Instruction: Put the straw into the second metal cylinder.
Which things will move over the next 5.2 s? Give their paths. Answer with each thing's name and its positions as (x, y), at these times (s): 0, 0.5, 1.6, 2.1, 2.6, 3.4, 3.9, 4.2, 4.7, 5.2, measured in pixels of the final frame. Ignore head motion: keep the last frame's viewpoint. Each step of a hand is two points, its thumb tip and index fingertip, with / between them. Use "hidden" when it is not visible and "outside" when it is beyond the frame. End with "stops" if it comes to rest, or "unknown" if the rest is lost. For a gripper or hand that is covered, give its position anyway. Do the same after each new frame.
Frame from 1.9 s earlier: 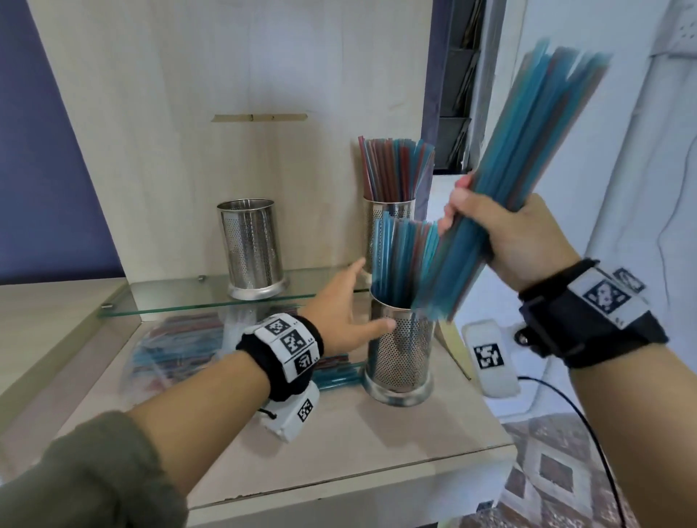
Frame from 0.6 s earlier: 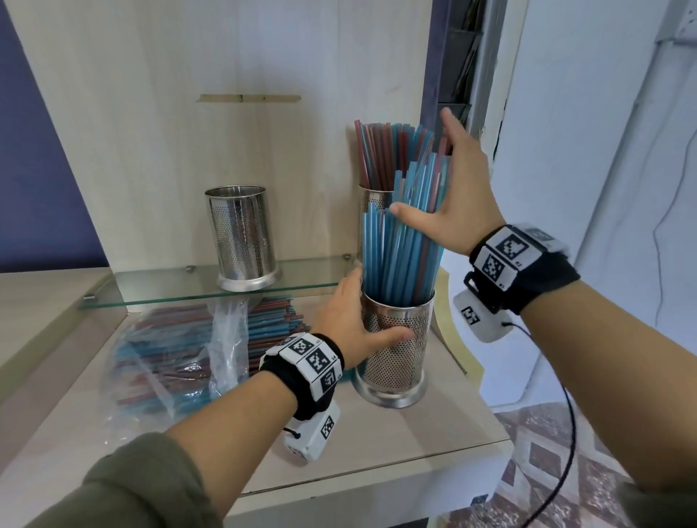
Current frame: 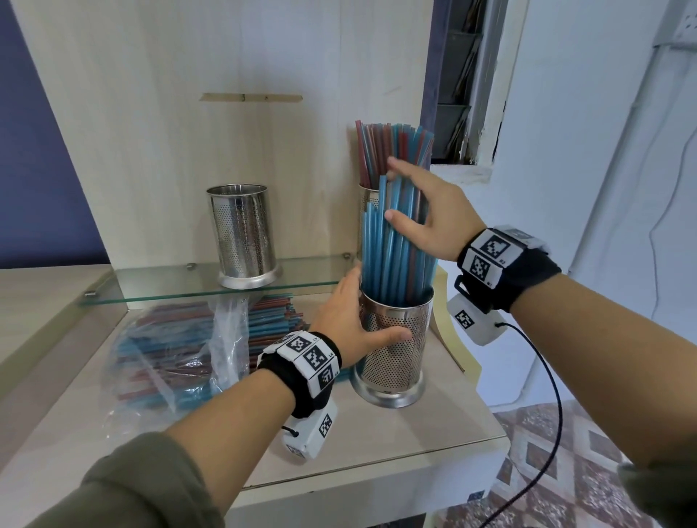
perforated metal cylinder: (392, 348) (391, 350) (380, 347) stops
bunch of blue and red straws: (403, 250) (397, 264) hidden hidden hidden hidden hidden hidden hidden hidden
bunch of blue and red straws: hidden hidden hidden hidden (289, 307) (276, 266) (248, 267) (210, 229) (294, 279) (322, 302)
left hand: (413, 332)/(372, 262) (413, 333)/(371, 264) (278, 383)/(268, 332) (274, 383)/(263, 354) (288, 320)/(283, 307) (289, 267)/(288, 267) (262, 260)/(263, 266) (223, 209)/(237, 235) (303, 260)/(309, 260) (329, 258)/(264, 143)
right hand: (389, 209)/(396, 153) (379, 220)/(364, 192) (372, 339)/(398, 279) (374, 337)/(401, 277) (374, 338)/(399, 280) (378, 334)/(443, 299) (333, 403)/(323, 400) (328, 337)/(328, 313) (311, 322)/(297, 282) (301, 342)/(303, 342)

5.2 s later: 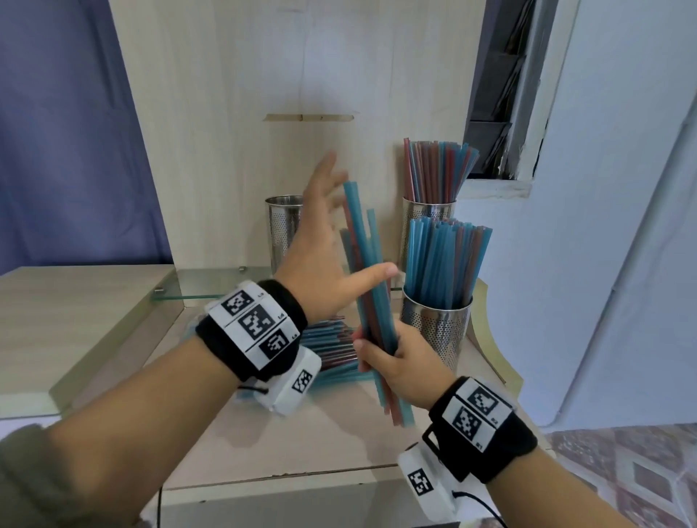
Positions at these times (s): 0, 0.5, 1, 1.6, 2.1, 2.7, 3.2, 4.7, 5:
bunch of blue and red straws: (376, 305) (415, 319) (433, 330) (430, 332) (433, 316) (407, 316) (385, 315) (424, 334) (425, 335)
left hand: (391, 263)/(342, 161) (345, 366)/(336, 328) (326, 359)/(319, 340) (324, 261)/(319, 253) (383, 327)/(383, 313) (398, 380)/(378, 331) (403, 327)/(388, 213) (328, 371)/(317, 338) (330, 351)/(317, 333)
right hand: (355, 341)/(357, 341) (386, 327)/(391, 334) (406, 339)/(402, 343) (402, 338)/(398, 345) (395, 324)/(397, 310) (372, 311)/(377, 308) (356, 319)/(359, 309) (397, 310)/(403, 306) (397, 312)/(405, 309)

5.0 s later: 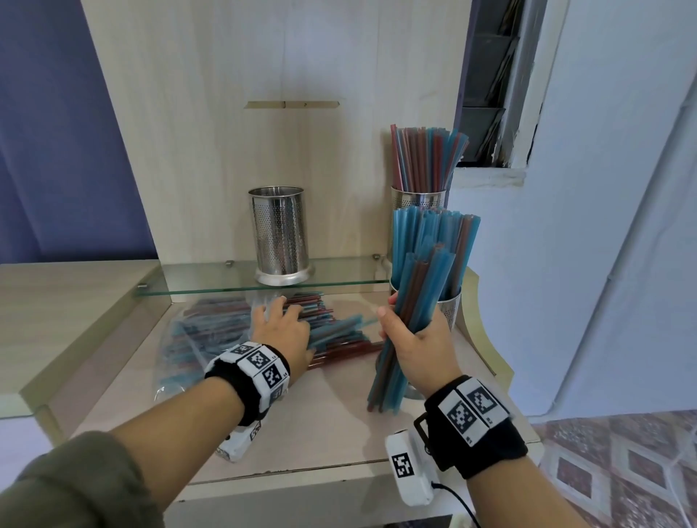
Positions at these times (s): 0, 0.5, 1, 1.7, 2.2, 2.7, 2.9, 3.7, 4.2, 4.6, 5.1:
bunch of blue and red straws: (409, 329) (411, 327) (405, 325) (369, 327) (375, 328) (391, 324) (392, 325) (430, 327) (410, 324) (440, 311) (529, 148)
left hand: (316, 346)/(304, 328) (320, 292)/(312, 288) (312, 226)/(313, 219) (359, 282)/(361, 257) (398, 203)/(375, 119) (386, 213)/(399, 187) (392, 220)/(401, 175) (337, 356)/(344, 343) (379, 293)/(384, 282) (387, 278)/(384, 253) (451, 322)/(410, 241)
right hand: (381, 305)/(389, 302) (381, 306)/(389, 304) (373, 304)/(380, 300) (328, 328)/(334, 304) (341, 329)/(347, 320) (358, 329)/(363, 319) (359, 333)/(361, 322) (394, 332)/(400, 328) (371, 329)/(379, 317) (397, 317)/(405, 304) (468, 166)/(475, 167)

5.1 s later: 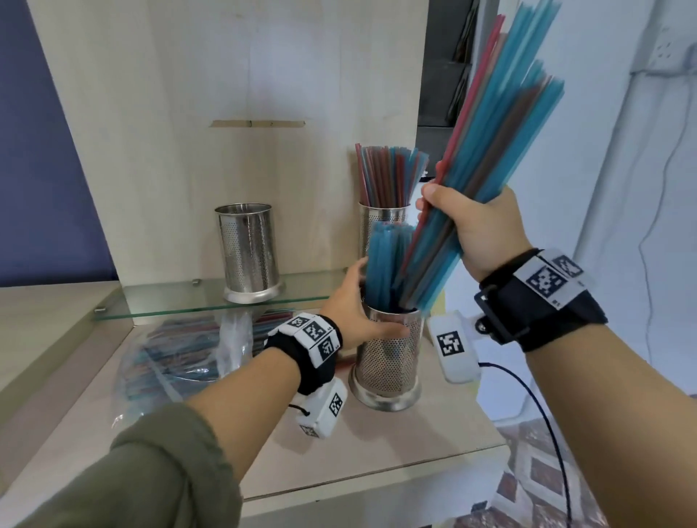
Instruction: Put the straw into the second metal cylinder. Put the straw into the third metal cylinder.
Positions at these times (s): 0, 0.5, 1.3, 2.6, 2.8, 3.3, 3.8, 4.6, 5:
perforated metal cylinder: (389, 357) (385, 349) (377, 355) (382, 356) (379, 359) (362, 370) (350, 368) (305, 251) (299, 245)
bunch of blue and red straws: (477, 169) (430, 199) (401, 221) (401, 271) hidden hidden hidden hidden hidden
left hand: (416, 333)/(377, 256) (410, 328)/(359, 256) (412, 331)/(356, 257) (410, 333)/(355, 256) (400, 351)/(341, 255) (239, 407)/(232, 310) (234, 422)/(223, 329) (225, 415)/(214, 331) (225, 414)/(216, 330)
right hand: (424, 185)/(429, 186) (394, 212)/(402, 204) (383, 242)/(434, 208) (398, 259)/(435, 199) (380, 320)/(424, 264) (351, 347)/(394, 297) (348, 347)/(384, 287) (301, 223)/(350, 196) (308, 204)/(363, 187)

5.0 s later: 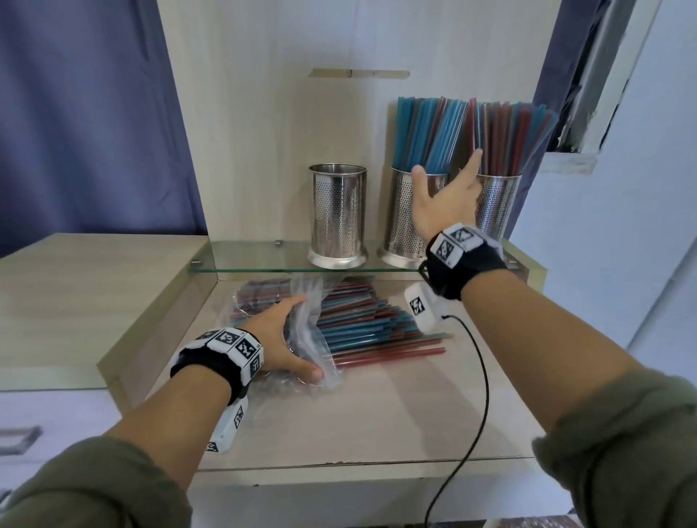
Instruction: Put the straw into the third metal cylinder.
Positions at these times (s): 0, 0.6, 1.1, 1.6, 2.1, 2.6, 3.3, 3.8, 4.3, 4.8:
perforated metal cylinder: (338, 216) (336, 216) (409, 240) (494, 337) (512, 332) (478, 331) (497, 329) stops
clear plastic bag of straws: (303, 327) (301, 327) (301, 329) (314, 331) (312, 335) (321, 343) (314, 330) stops
bunch of blue and red straws: hidden hidden hidden hidden hidden hidden hidden (390, 321) (414, 274) (403, 247)
left hand: (321, 378)/(304, 294) (319, 377)/(303, 295) (318, 376)/(302, 297) (322, 381)/(303, 297) (307, 396)/(307, 308) (333, 382)/(331, 296) (375, 375)/(367, 341) (388, 343)/(376, 327) (421, 301)/(420, 289) (423, 258)/(420, 259)
right hand: (418, 166)/(480, 150) (322, 183)/(374, 150) (395, 201)/(436, 163) (493, 325)/(515, 261) (504, 319)/(542, 266) (473, 319)/(498, 263) (495, 317)/(523, 263) stops

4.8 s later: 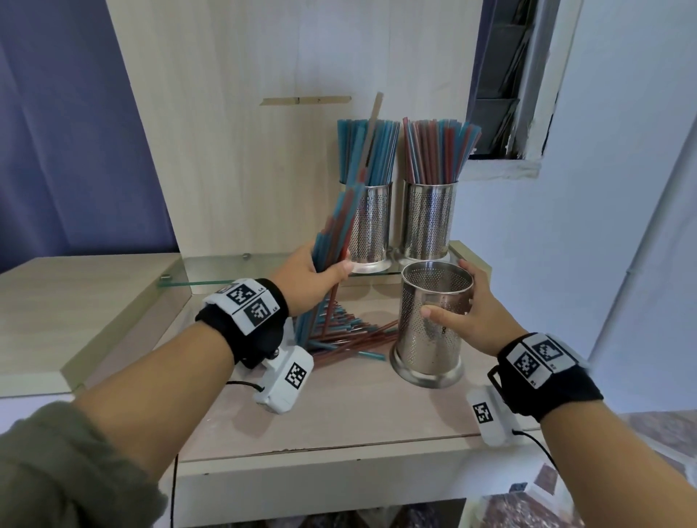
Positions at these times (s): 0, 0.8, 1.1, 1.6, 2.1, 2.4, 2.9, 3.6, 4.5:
perforated metal cylinder: (431, 323) (438, 307) stops
bunch of blue and red straws: (333, 250) (335, 293) (347, 319) (348, 321) (409, 313) (412, 317) (425, 318) (405, 312) (369, 315)
left hand: (352, 260)/(349, 261) (364, 290)/(361, 293) (371, 327)/(364, 328) (375, 347)/(376, 319) (345, 340)/(333, 315) (333, 366)/(325, 334) (313, 336)/(304, 333) (329, 257)/(330, 234) (359, 319)/(358, 278)
right hand: (424, 312)/(457, 261) (386, 252)/(392, 211) (345, 275)/(365, 218) (330, 290)/(334, 277) (392, 268)/(394, 264) (392, 275)/(397, 273) (409, 277)/(410, 276) (388, 268)/(388, 269) (354, 266)/(361, 257)

